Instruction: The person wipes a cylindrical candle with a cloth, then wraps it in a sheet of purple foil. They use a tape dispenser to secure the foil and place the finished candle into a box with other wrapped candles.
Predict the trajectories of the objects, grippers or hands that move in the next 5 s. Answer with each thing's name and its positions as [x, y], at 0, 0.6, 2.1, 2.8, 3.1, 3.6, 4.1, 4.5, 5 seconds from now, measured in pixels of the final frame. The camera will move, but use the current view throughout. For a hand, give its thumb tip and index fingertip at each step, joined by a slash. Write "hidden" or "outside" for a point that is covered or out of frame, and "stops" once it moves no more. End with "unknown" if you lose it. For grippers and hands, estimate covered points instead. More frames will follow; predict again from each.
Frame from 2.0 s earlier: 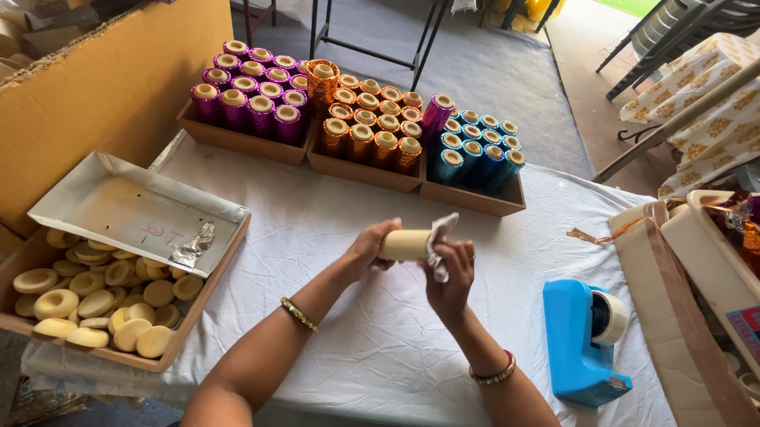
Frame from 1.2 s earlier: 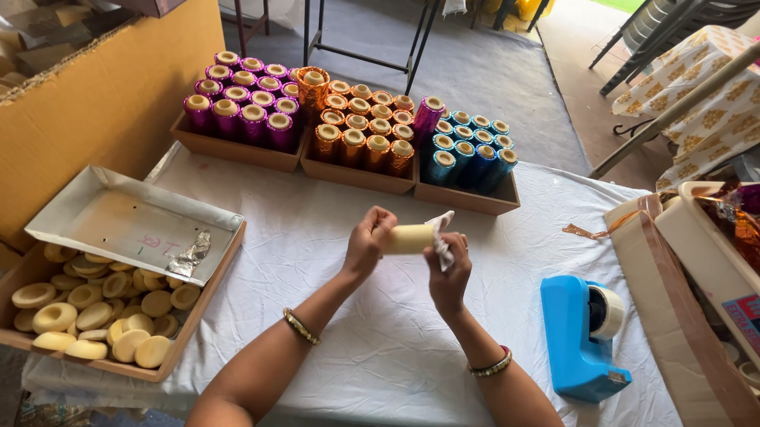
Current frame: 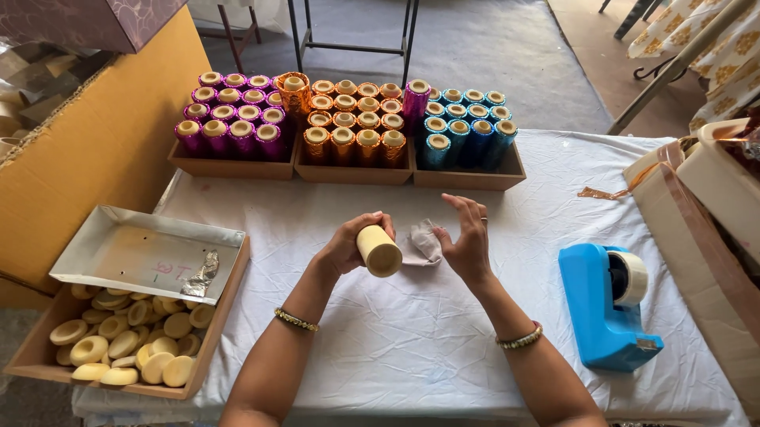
cream cylindrical candle tube: [379, 250] [396, 241] [393, 242] [395, 239] [394, 245] [418, 196] stops
small white wiping cloth: [422, 243] [422, 243] [422, 243] [422, 243] [422, 243] [422, 243] [422, 243] [418, 253] [402, 255]
small round cream lid: hidden hidden hidden hidden hidden [249, 312] [430, 238] [452, 235] hidden
left hand: [378, 211]/[389, 236] [364, 205]/[372, 207] [23, 337]/outside [176, 352]/[159, 338] [153, 364]/[167, 344] [257, 314]/[260, 307] [415, 240]/[411, 221] [407, 248]/[398, 244] [401, 249]/[406, 219]
right hand: [434, 229]/[446, 197] [386, 259]/[398, 227] [391, 275]/[400, 242] [387, 264]/[398, 227] [386, 262]/[396, 229] [406, 212]/[423, 191] [432, 245]/[426, 233] [442, 238]/[447, 228] [414, 270]/[416, 225]

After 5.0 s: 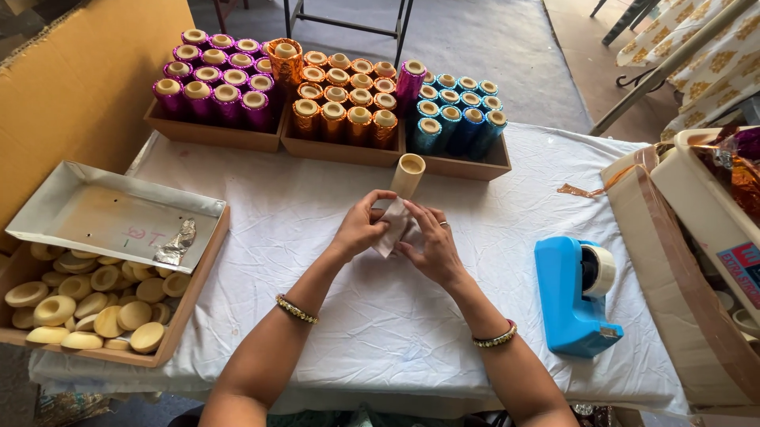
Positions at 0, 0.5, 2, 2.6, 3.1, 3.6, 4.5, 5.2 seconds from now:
small white wiping cloth: [392, 227] [376, 221] [378, 246] [366, 221] [383, 203] [376, 225] [381, 231] [388, 233]
left hand: [388, 225]/[394, 196] [354, 201]/[354, 177] [399, 242]/[399, 210] [369, 216]/[357, 216] [414, 225]/[412, 221] [397, 217]/[414, 210] [394, 218]/[413, 208] [408, 227]/[421, 213]
right hand: [398, 247]/[404, 201] [393, 260]/[402, 211] [411, 235]/[416, 209] [427, 238]/[434, 229] [403, 231]/[400, 220] [397, 236]/[403, 230] [406, 239]/[410, 233] [405, 238]/[412, 233]

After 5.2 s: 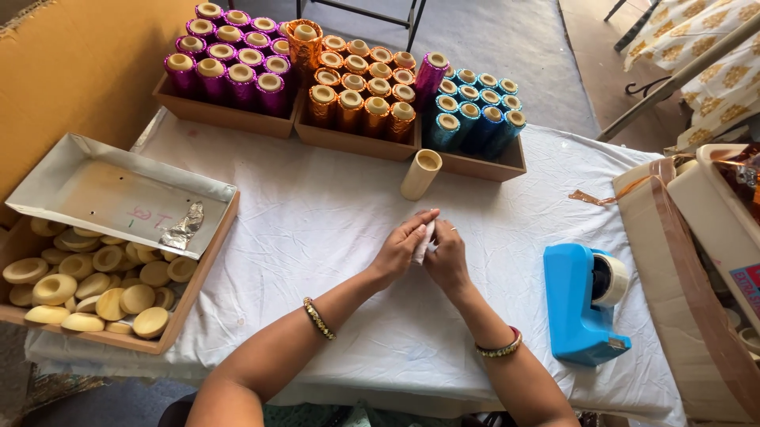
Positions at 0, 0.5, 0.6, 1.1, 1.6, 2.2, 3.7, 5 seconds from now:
left hand: [423, 226]/[437, 212] [416, 218]/[431, 205] [417, 221]/[432, 206] [410, 213]/[437, 213] [409, 206]/[445, 214] [417, 217]/[438, 214] [419, 214]/[442, 207] [426, 222]/[437, 215]
right hand: [418, 237]/[426, 232] [429, 225]/[432, 222] [426, 227]/[433, 224] [411, 237]/[419, 233] [393, 259]/[402, 256] [404, 258]/[409, 252] [403, 258]/[409, 252] [417, 244]/[426, 237]

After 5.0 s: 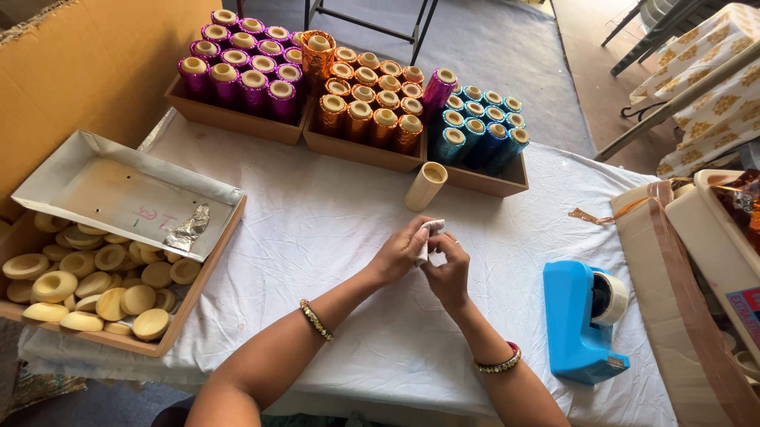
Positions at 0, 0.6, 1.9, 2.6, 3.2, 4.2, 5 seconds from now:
left hand: [426, 231]/[438, 226] [436, 239]/[437, 220] [425, 230]/[430, 223] [425, 227]/[429, 229] [420, 222]/[430, 233] [412, 221]/[425, 233] [421, 228]/[423, 236]

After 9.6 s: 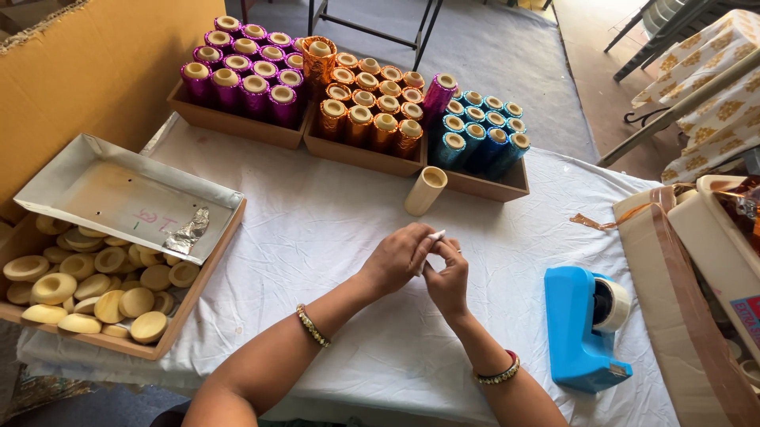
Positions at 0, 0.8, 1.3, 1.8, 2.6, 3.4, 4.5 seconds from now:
left hand: [431, 237]/[433, 235] [419, 224]/[437, 231] [424, 228]/[436, 238] [427, 229]/[435, 235] [431, 235]/[433, 241] [426, 233]/[433, 232] [433, 238]/[435, 233]

